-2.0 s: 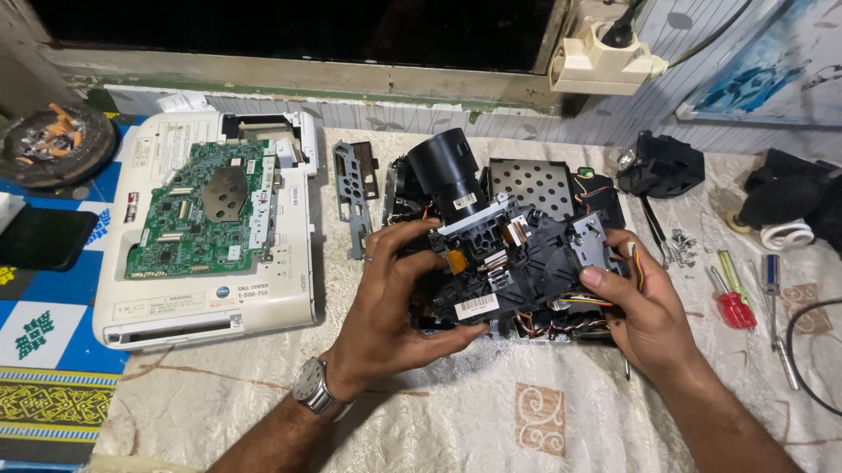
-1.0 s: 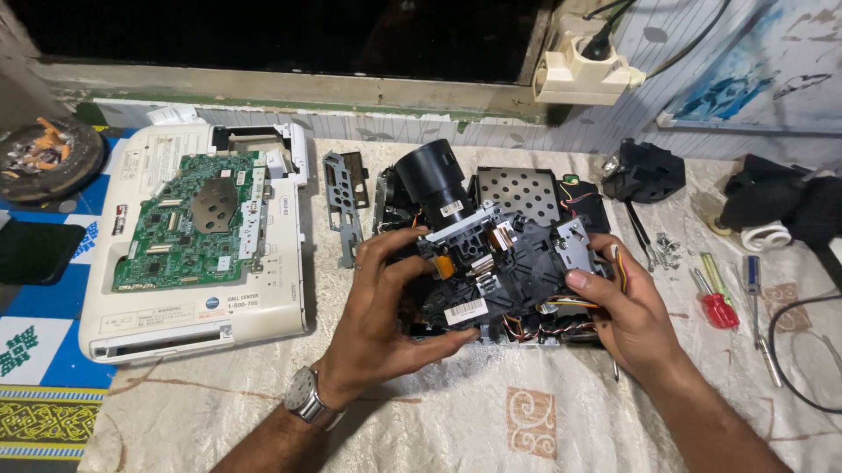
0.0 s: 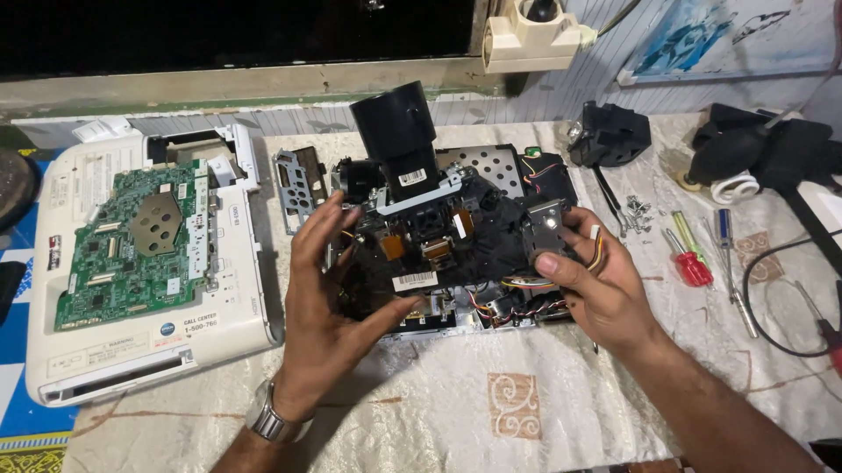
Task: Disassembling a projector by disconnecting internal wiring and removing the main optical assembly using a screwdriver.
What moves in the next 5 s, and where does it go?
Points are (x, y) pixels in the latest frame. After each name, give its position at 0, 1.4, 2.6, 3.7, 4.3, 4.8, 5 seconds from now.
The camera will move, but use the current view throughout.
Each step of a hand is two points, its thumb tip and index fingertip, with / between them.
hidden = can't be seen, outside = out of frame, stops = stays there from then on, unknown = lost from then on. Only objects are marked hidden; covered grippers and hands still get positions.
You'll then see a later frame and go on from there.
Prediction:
black projector optical assembly with lens: (450, 226) (437, 225) (437, 233) (346, 243) (373, 296) (336, 326) (332, 330)
left hand: (416, 307)/(336, 210) (379, 277)/(348, 215) (378, 286)/(343, 215) (257, 244)/(266, 242) (330, 222)/(350, 213) (308, 221)/(352, 233) (309, 223)/(351, 234)
right hand: (545, 261)/(550, 221) (550, 254)/(534, 220) (540, 282)/(533, 226) (544, 242)/(490, 234) (506, 300)/(499, 178) (431, 336)/(418, 230) (429, 340)/(413, 239)

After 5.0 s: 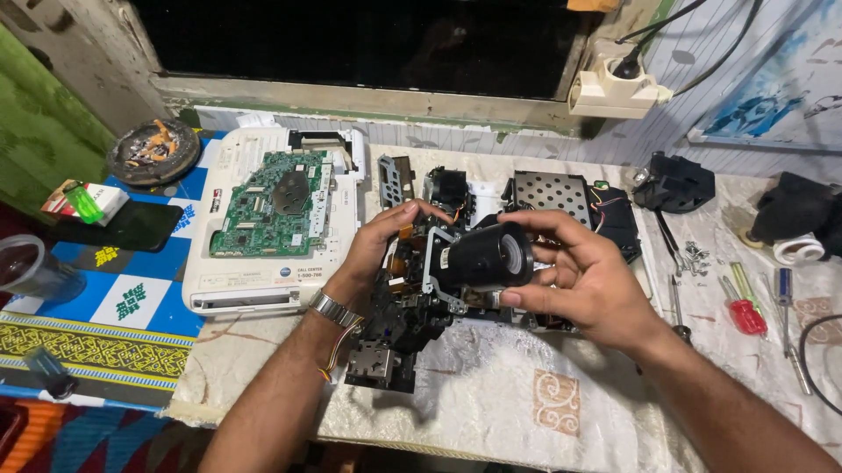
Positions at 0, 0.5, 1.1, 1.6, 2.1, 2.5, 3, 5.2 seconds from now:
black projector optical assembly with lens: (424, 286) (432, 288) (451, 279) (265, 177) (267, 184) (269, 182) (268, 187) (271, 191)
left hand: (417, 204)/(444, 220) (419, 206)/(447, 217) (413, 204)/(444, 204) (176, 162)/(200, 149) (219, 209)/(208, 213) (223, 205)/(210, 211) (232, 212)/(223, 224) (478, 286)/(483, 285)
right hand: (508, 298)/(504, 222) (513, 298)/(516, 228) (527, 256)/(519, 195) (608, 219)/(592, 194) (612, 240)/(599, 209) (614, 247)/(600, 213) (621, 249)/(606, 217) (404, 438)/(394, 442)

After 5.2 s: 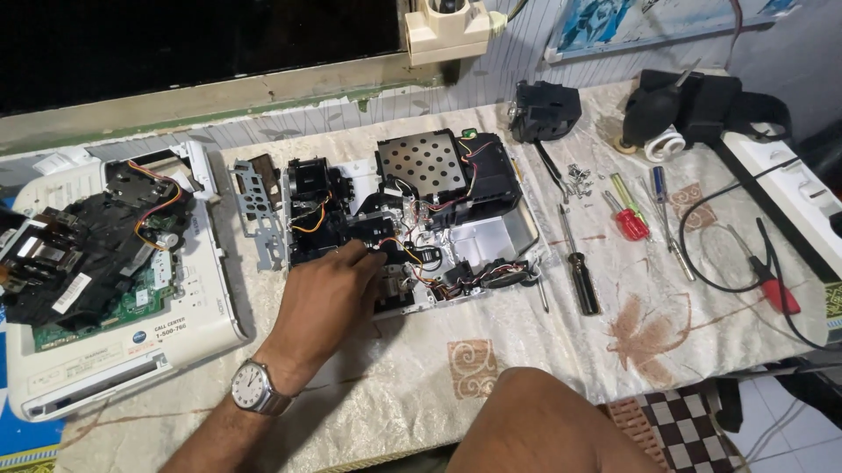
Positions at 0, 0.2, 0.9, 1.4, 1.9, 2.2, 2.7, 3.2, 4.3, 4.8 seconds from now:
yellow-handled screwdriver: hidden hidden hidden (530, 190) (530, 190) (527, 193) (524, 197) (520, 202) (560, 207) (447, 190)
left hand: (370, 279)/(375, 276) (384, 279)/(395, 270) (383, 291)/(399, 273) (385, 290)/(407, 268) (381, 293)/(407, 271) (380, 290)/(399, 273) (381, 295)/(408, 267) (386, 295)/(410, 260) stops

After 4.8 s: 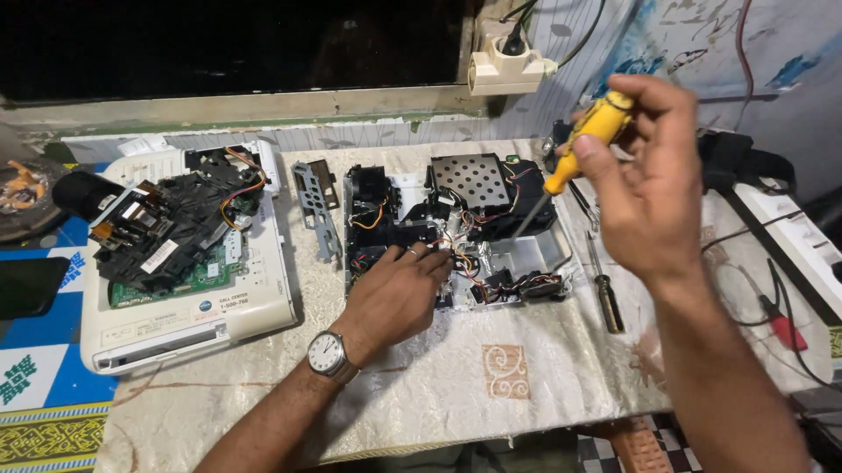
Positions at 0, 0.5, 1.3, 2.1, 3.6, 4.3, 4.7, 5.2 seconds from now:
yellow-handled screwdriver: (563, 171) (486, 200) (475, 198) (461, 203) (471, 166) (457, 148) stops
left hand: (428, 288)/(450, 261) (428, 282)/(437, 264) (428, 283)/(439, 269) (430, 284)/(439, 269) (474, 222)/(480, 205) (485, 225)/(470, 208) (476, 226)/(463, 230) (473, 231)/(459, 222)
right hand: (592, 136)/(618, 84) (502, 177)/(520, 130) (505, 170)/(516, 125) (469, 189)/(486, 147) (465, 173)/(448, 145) (461, 164)/(455, 130) (457, 170)/(452, 130) (458, 168)/(450, 123)

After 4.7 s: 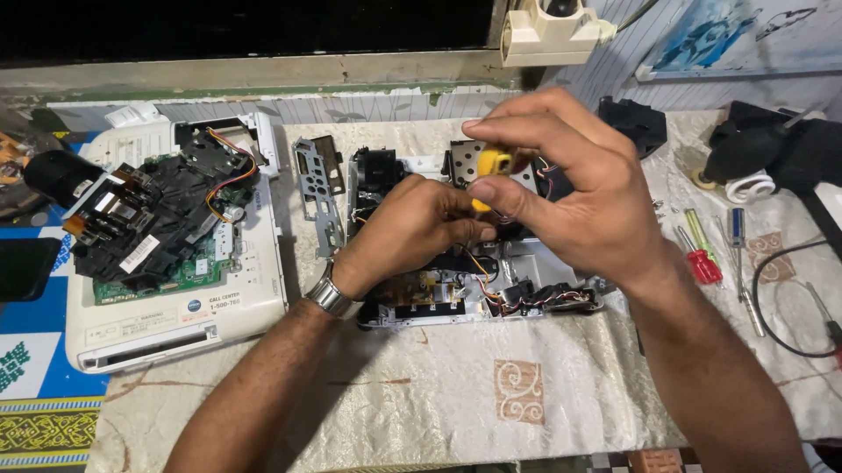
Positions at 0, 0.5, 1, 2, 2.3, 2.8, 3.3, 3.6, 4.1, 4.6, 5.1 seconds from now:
yellow-handled screwdriver: (483, 197) (483, 196) (489, 199) (705, 148) (771, 148) outside outside outside (465, 201) (454, 194) (448, 197)
left hand: (497, 235)/(481, 238) (493, 238)/(478, 226) (503, 237)/(481, 222) (535, 252)/(544, 208) (557, 230)/(559, 215) (645, 212)/(654, 228) (647, 191)/(643, 197) (562, 181)/(577, 187) (445, 239)/(454, 228) (423, 238)/(445, 223) (430, 238)/(448, 225)
right hand: (476, 186)/(474, 131) (478, 180)/(470, 122) (487, 186)/(470, 117) (771, 90)/outside outside outside outside outside (462, 185)/(472, 115) (452, 177)/(461, 114) (438, 182)/(448, 122)

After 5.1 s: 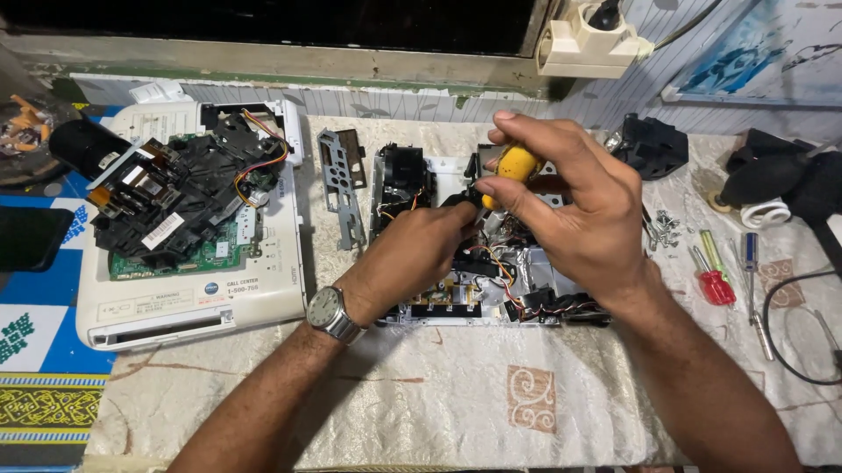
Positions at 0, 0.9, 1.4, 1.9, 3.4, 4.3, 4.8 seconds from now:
yellow-handled screwdriver: (493, 197) (484, 196) (487, 185) (483, 178) (501, 172) (803, 105) hidden
left hand: (455, 239)/(474, 227) (487, 225)/(481, 209) (484, 226)/(483, 206) (480, 220)/(482, 192) (455, 216)/(465, 201) (515, 215)/(515, 201) (665, 228)/(680, 238)
right hand: (483, 182)/(504, 121) (484, 181)/(489, 133) (469, 197)/(494, 122) (457, 194)/(472, 133) (516, 156)/(551, 66) outside unknown

